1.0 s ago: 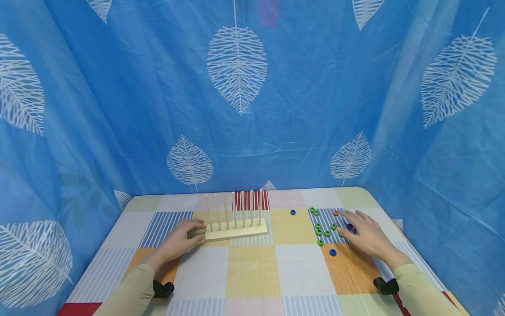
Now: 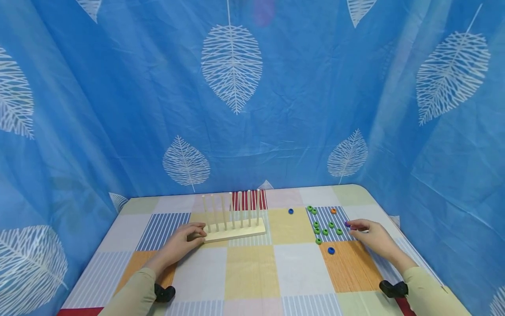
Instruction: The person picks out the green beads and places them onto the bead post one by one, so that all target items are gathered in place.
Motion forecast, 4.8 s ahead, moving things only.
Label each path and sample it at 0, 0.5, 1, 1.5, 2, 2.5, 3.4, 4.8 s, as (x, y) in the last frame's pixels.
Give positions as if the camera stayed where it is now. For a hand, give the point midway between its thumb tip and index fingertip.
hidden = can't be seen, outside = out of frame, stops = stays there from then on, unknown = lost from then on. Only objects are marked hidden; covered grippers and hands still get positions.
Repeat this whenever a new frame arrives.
green bead: (339, 232) (339, 232) (339, 232) (339, 232) (339, 232) (339, 232) (340, 231) (307, 207)
right hand: (352, 230) (347, 233) (346, 233) (346, 233) (346, 233) (345, 234) (344, 234) (310, 209)

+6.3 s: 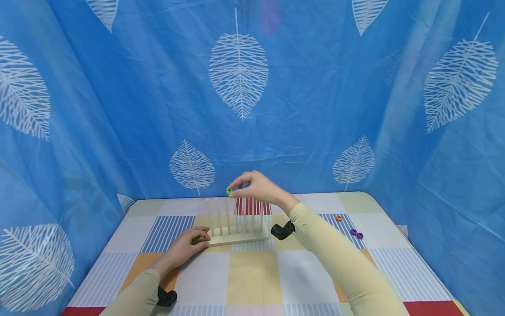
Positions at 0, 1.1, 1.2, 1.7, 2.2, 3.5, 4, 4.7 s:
green bead: (230, 191) (207, 193) (207, 194) (206, 197) (215, 234) stops
right hand: (231, 193) (209, 194) (208, 195) (208, 197) (216, 193) (298, 194) (323, 209) (337, 221)

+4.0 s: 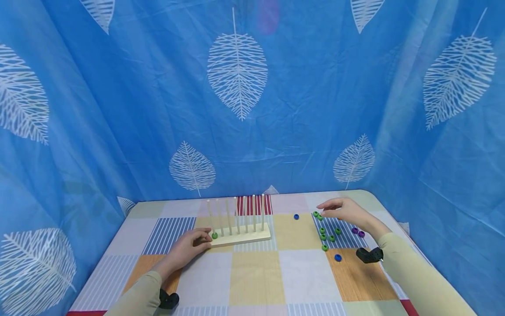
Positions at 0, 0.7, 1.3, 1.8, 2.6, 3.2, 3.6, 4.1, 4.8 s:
right hand: (324, 212) (339, 224) (342, 230) (341, 232) (341, 232) (341, 232) (341, 232) (340, 232) (340, 225)

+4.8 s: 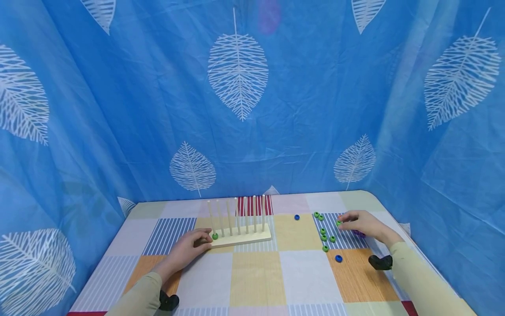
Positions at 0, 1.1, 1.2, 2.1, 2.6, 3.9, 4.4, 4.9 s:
green bead: (339, 223) (285, 195) (279, 194) (233, 190) (217, 194) (208, 200) (214, 233) (214, 233)
right hand: (341, 226) (288, 196) (282, 195) (235, 192) (219, 196) (209, 201) (215, 196) (235, 186)

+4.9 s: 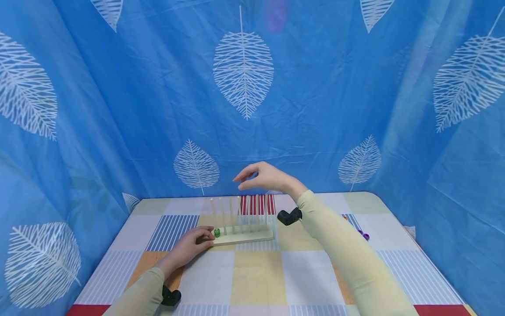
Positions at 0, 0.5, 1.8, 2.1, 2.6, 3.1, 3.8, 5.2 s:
right hand: (239, 185) (266, 186) (335, 236) (338, 239) stops

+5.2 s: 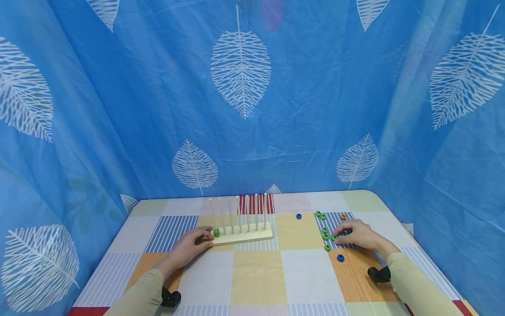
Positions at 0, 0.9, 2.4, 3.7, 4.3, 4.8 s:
green bead: (335, 237) (331, 215) (271, 188) (226, 191) (214, 194) (210, 197)
right hand: (338, 240) (334, 218) (274, 190) (228, 193) (216, 195) (211, 198)

